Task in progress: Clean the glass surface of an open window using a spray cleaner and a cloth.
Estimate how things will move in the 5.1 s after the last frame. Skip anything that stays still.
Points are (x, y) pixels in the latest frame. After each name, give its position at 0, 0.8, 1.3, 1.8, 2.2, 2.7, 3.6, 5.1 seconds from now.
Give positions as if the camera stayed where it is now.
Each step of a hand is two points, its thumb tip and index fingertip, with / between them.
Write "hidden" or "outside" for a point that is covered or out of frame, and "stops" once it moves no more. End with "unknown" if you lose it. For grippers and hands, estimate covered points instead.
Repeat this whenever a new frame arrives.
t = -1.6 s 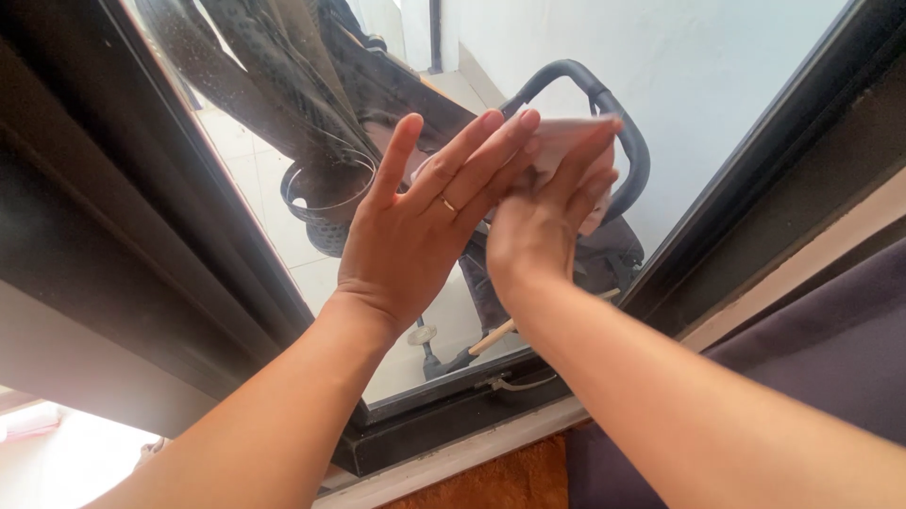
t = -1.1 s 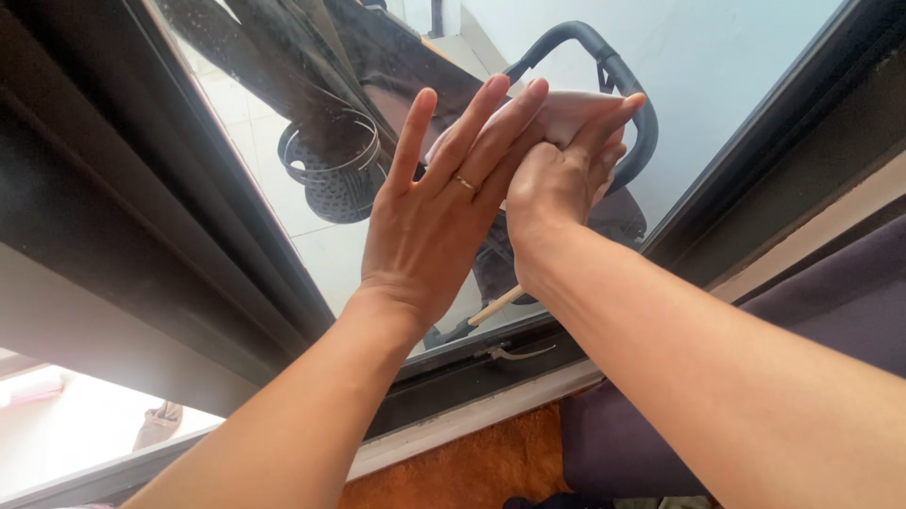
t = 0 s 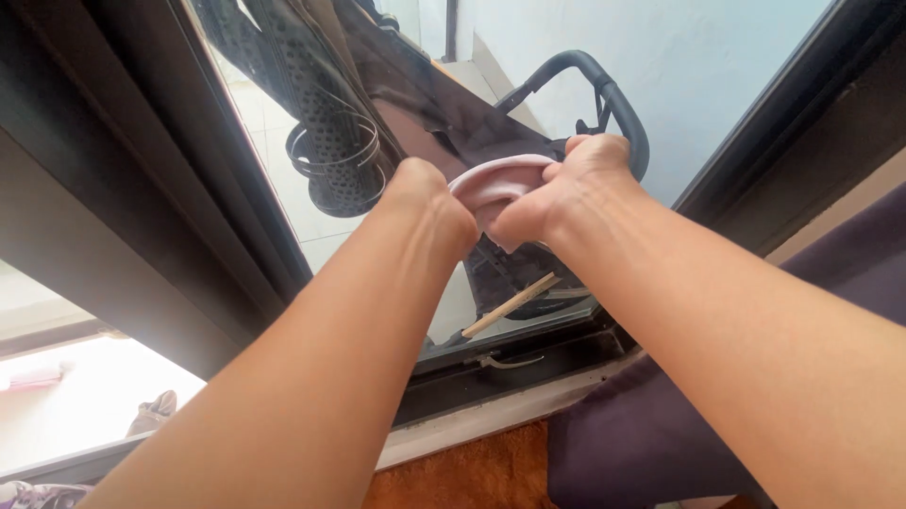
pale pink cleaning cloth: (503, 184) (474, 221) (470, 236) (457, 247) (464, 207) (467, 99) outside outside
left hand: (422, 183)/(406, 217) (397, 219)/(415, 229) (395, 221)/(413, 223) (381, 239)/(401, 239) (383, 194)/(393, 197) (360, 93)/(353, 109) outside unknown
right hand: (566, 148)/(519, 159) (539, 193)/(484, 221) (523, 208)/(464, 240) (499, 216)/(446, 231) (515, 182)/(448, 222) outside/(508, 47) outside outside

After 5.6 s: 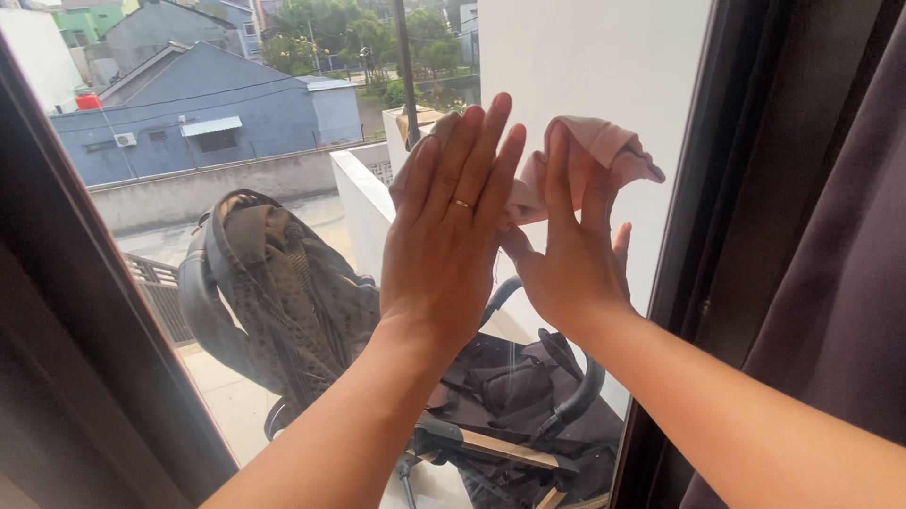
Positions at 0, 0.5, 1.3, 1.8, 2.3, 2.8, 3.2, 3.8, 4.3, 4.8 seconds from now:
pale pink cleaning cloth: (535, 177) (544, 202) (338, 218) (274, 192) (209, 177) (228, 233) (247, 277) (131, 463) outside outside
left hand: (490, 213)/(510, 119) (487, 242)/(559, 170) (274, 230)/(307, 168) (197, 219)/(199, 123) (217, 264)/(147, 150) (227, 308)/(200, 223) (242, 348)/(225, 282) outside/(83, 457) outside outside
right hand: (495, 228)/(562, 125) (515, 235)/(599, 156) (337, 262)/(357, 186) (281, 235)/(294, 154) (241, 270)/(179, 164) (255, 301)/(211, 248) (246, 322)/(237, 290) (140, 506)/(111, 464) outside outside

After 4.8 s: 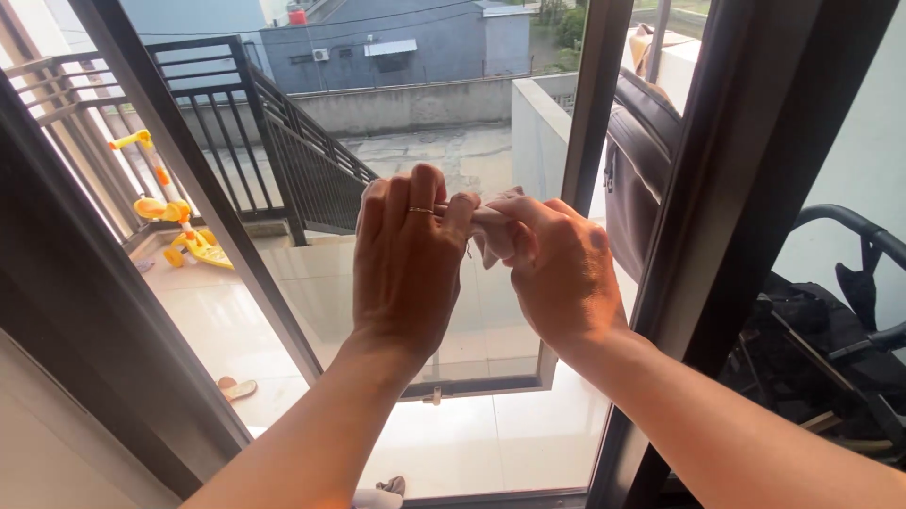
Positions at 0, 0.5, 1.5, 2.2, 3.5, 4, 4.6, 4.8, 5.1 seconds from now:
pale pink cleaning cloth: (488, 226) (490, 157) (475, 128) (456, 109) (501, 124) (455, 143) (352, 133) (338, 136) (349, 132)
left hand: (449, 227)/(464, 198) (416, 192)/(440, 130) (411, 170)/(399, 111) (392, 142)/(392, 82) (470, 177)/(459, 102) (423, 198)/(399, 132) (323, 184)/(271, 130) (311, 183)/(257, 132) (334, 171)/(278, 120)
right hand: (505, 232)/(488, 216) (490, 224)/(491, 143) (488, 189)/(494, 104) (481, 169)/(489, 85) (526, 176)/(568, 88) (489, 191)/(499, 106) (384, 187)/(329, 120) (375, 189)/(314, 126) (397, 189)/(339, 122)

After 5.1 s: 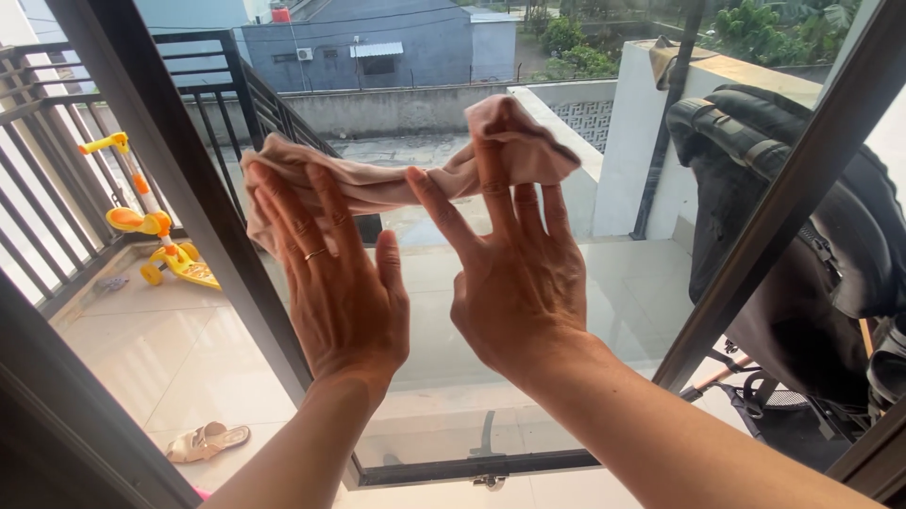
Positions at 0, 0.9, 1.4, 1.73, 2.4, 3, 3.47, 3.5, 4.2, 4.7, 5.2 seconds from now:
pale pink cleaning cloth: (418, 177) (601, 96) (640, 22) (651, 2) (696, 54) (874, 103) (880, 146) (872, 149) (804, 197) (810, 184) (837, 129)
left hand: (387, 229)/(313, 161) (544, 155)/(531, 37) (566, 89)/outside (579, 63)/outside (608, 127)/outside (832, 61)/(836, 39) (810, 122)/(864, 75) (777, 123)/(859, 69) (648, 150)/(814, 43) (650, 142)/(812, 39) (652, 149)/(813, 46)
right hand: (480, 258)/(408, 165) (651, 210)/(658, 51) (673, 138)/outside (684, 128)/outside (731, 126)/outside outside/(840, 60) (889, 111)/(901, 117) (901, 111)/(901, 121) (831, 127)/(849, 133) (822, 112)/(849, 128) (867, 43)/outside

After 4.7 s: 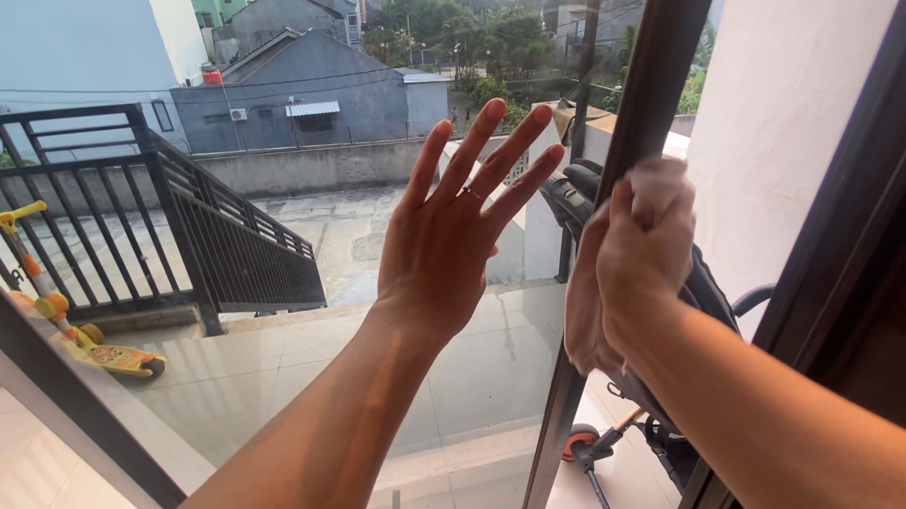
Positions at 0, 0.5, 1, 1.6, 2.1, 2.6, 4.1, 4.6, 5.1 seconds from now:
pale pink cleaning cloth: (623, 247) (630, 204) (633, 222) (603, 277) (645, 177) (553, 294) (451, 276) (456, 149) (378, 91)
left hand: (472, 221)/(562, 145) (475, 227)/(564, 150) (476, 228)/(563, 150) (474, 234)/(554, 155) (481, 211)/(521, 120) (438, 233)/(479, 152) (297, 237)/(369, 168) (299, 245)/(345, 156) (227, 265)/(230, 152)
right hand: (618, 189)/(645, 200) (634, 137)/(664, 135) (628, 154)/(689, 143) (593, 239)/(651, 232) (586, 260)/(636, 235) (529, 242)/(579, 186) (446, 158)/(505, 84) (385, 148)/(423, 58) (325, 159)/(286, 14)

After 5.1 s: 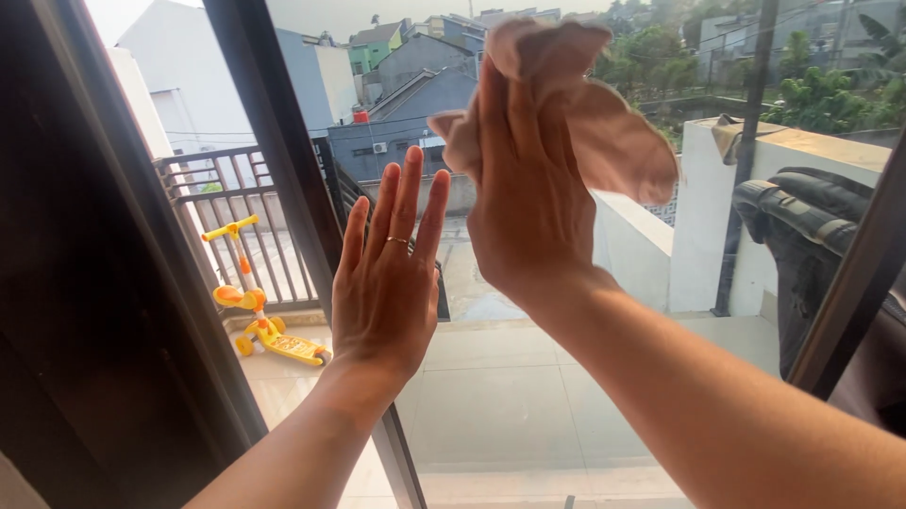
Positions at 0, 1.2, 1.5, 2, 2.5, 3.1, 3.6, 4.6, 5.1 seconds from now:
pale pink cleaning cloth: (566, 113) (645, 193) (662, 224) (648, 173) (688, 165) (685, 184) (685, 180) (465, 203) (398, 209)
left hand: (420, 261)/(443, 169) (416, 259)/(406, 169) (442, 261)/(429, 169) (483, 251)/(469, 165) (527, 247)/(530, 158) (546, 246)/(545, 157) (559, 260)/(566, 172) (481, 261)/(477, 187) (467, 240)/(430, 178)
right hand: (511, 174)/(502, 60) (581, 215)/(628, 114) (573, 232)/(571, 129) (598, 220)/(585, 113) (621, 193)/(630, 108) (675, 253)/(662, 143) (651, 220)/(676, 129) (582, 242)/(596, 141) (558, 230)/(569, 129)

